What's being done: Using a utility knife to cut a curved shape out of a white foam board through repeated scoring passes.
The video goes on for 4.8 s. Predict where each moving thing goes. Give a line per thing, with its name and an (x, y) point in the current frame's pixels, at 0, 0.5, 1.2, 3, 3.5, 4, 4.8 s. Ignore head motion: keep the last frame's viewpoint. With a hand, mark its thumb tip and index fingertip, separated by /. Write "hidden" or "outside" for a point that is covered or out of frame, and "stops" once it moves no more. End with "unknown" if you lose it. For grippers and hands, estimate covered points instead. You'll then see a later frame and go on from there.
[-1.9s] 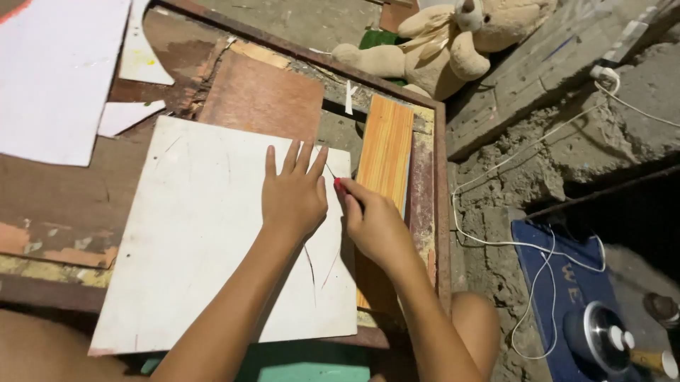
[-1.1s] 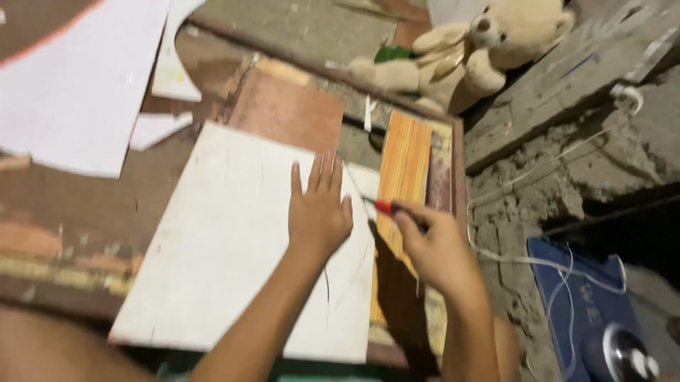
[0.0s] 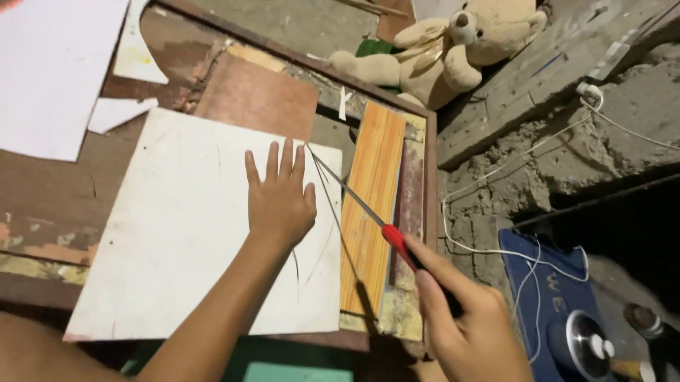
red-and-black handled saw knife: (391, 233) (410, 272) (324, 187) (406, 255) (407, 316) (409, 318) (406, 308)
square white foam board: (217, 225) (218, 223) (218, 224) (231, 223) stops
left hand: (312, 185)/(300, 147) (312, 184)/(300, 145) (310, 185)/(300, 151) (322, 190)/(307, 151) (322, 191)/(307, 152) (327, 191)/(309, 153) (328, 190)/(309, 153)
right hand: (424, 278)/(404, 237) (447, 319)/(428, 277) (331, 204)/(323, 184) (426, 318)/(425, 276) (425, 376)/(424, 340) (429, 379)/(425, 343) unknown

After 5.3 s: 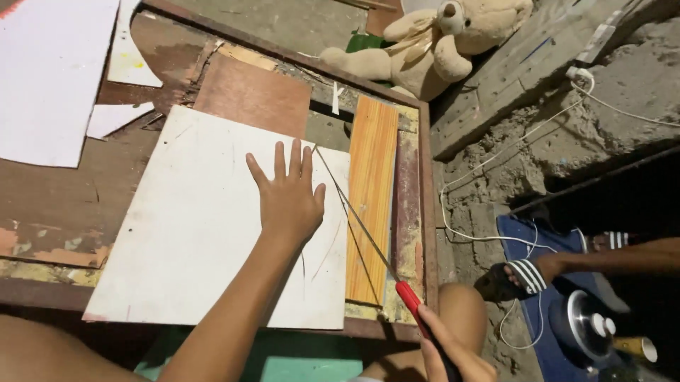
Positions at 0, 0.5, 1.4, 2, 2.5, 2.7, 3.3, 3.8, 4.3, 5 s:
red-and-black handled saw knife: (404, 290) (411, 296) (399, 287) (382, 262) (355, 220) (367, 236) (362, 239) (364, 238) (354, 222) (356, 227)
right hand: (429, 341)/(426, 305) (434, 338)/(429, 311) (421, 333)/(417, 306) (402, 312)/(397, 274) (364, 256)/(360, 225) (384, 271)/(378, 237) (374, 276)/(370, 244) (379, 276)/(374, 241) (367, 259)/(363, 227) (367, 267)/(365, 235)

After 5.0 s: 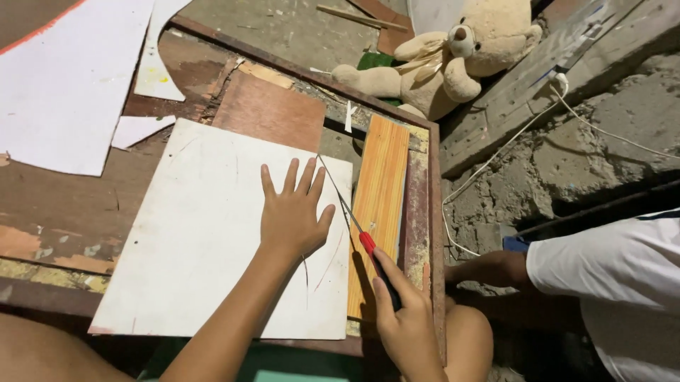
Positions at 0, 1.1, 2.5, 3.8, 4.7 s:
red-and-black handled saw knife: (367, 241) (352, 232) (369, 262) hidden (345, 208)
right hand: (377, 282)/(375, 250) (360, 269)/(356, 235) (382, 299)/(379, 268) unknown

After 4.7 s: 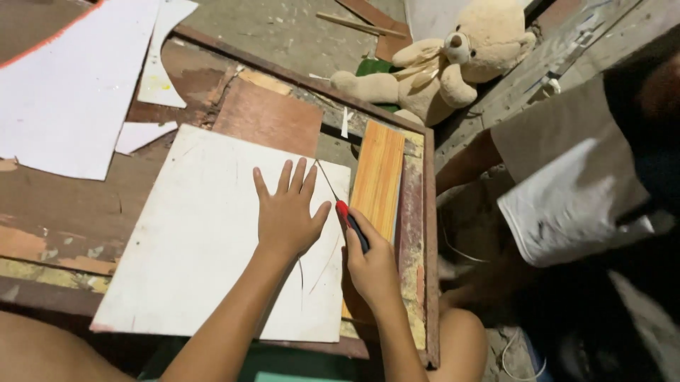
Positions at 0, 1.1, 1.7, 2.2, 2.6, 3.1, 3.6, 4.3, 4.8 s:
red-and-black handled saw knife: (342, 209) (350, 229) (372, 263) (371, 251) (342, 208) (344, 209) (349, 210) (353, 208) (353, 215)
left hand: (331, 202)/(317, 169) (317, 194)/(310, 162) (319, 195)/(316, 163) (319, 197)/(315, 166) (321, 197)/(316, 168) stops
right hand: (350, 231)/(350, 208) (357, 270)/(351, 237) (387, 305)/(379, 268) (384, 285)/(373, 253) (343, 236)/(341, 211) (344, 239)/(344, 214) (348, 239)/(346, 212) (352, 231)/(351, 207) (355, 239)/(353, 211)

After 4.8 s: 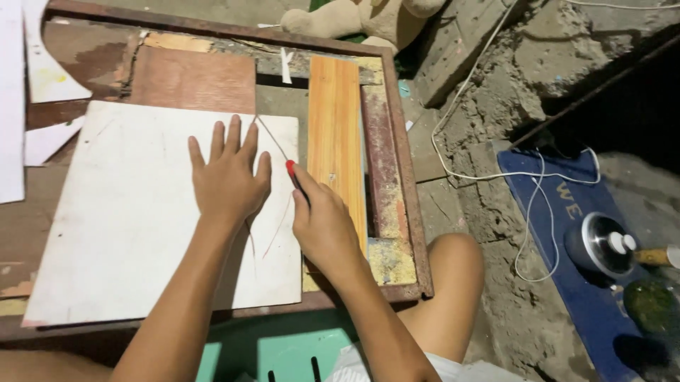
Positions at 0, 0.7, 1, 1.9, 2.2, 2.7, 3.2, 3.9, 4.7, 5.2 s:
red-and-black handled saw knife: (291, 168) (284, 168) (302, 198) (307, 205) (299, 202) (281, 170) (288, 172) (319, 215) (317, 205) (310, 203)
left hand: (269, 155)/(256, 126) (268, 158)/(256, 132) (265, 160)/(253, 132) (269, 180)/(258, 142) (268, 180)/(257, 143) (266, 174)/(248, 141) (273, 178)/(259, 142) (272, 179)/(256, 141) stops
right hand: (297, 193)/(292, 164) (287, 194)/(284, 166) (312, 233)/(303, 194) (316, 245)/(314, 201) (306, 239)/(302, 202) (285, 205)/(277, 174) (293, 207)/(285, 174) (336, 254)/(325, 216) (335, 243)/(328, 203) (326, 241)/(316, 203)

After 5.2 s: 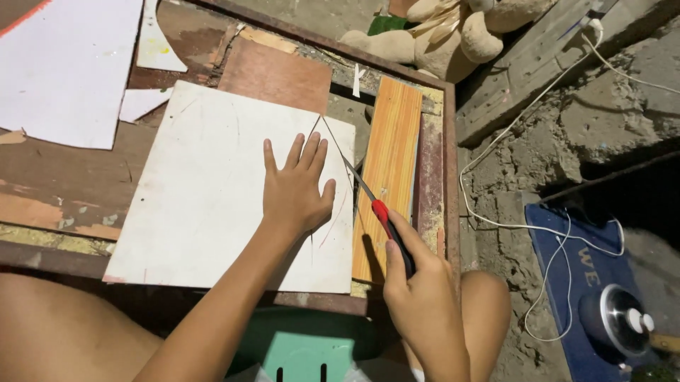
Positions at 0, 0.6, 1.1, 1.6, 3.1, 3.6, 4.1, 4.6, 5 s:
red-and-black handled saw knife: (379, 209) (367, 236) (365, 236) (365, 236) (372, 223) (367, 206) (369, 202) (349, 159) (354, 171)
square white foam board: (240, 189) (244, 188) (245, 196) (247, 195) (240, 188) (239, 187) (237, 184) (242, 205) (241, 204)
yellow wood-grain plank: (389, 178) (389, 178) (389, 178) (387, 170) (384, 165) stops
left hand: (333, 180)/(324, 139) (335, 179)/(325, 138) (359, 182)/(322, 136) (358, 184)/(321, 138) (329, 171)/(318, 134) (330, 173)/(319, 135) (333, 175)/(324, 135) (330, 172)/(312, 136) (331, 169)/(327, 135)
right hand: (393, 247)/(387, 210) (377, 265)/(386, 232) (405, 244)/(434, 223) (390, 213)/(415, 190) (376, 270)/(384, 226) (376, 247)/(374, 207) (376, 239)/(376, 200) (356, 175)/(354, 150) (363, 197)/(358, 165)

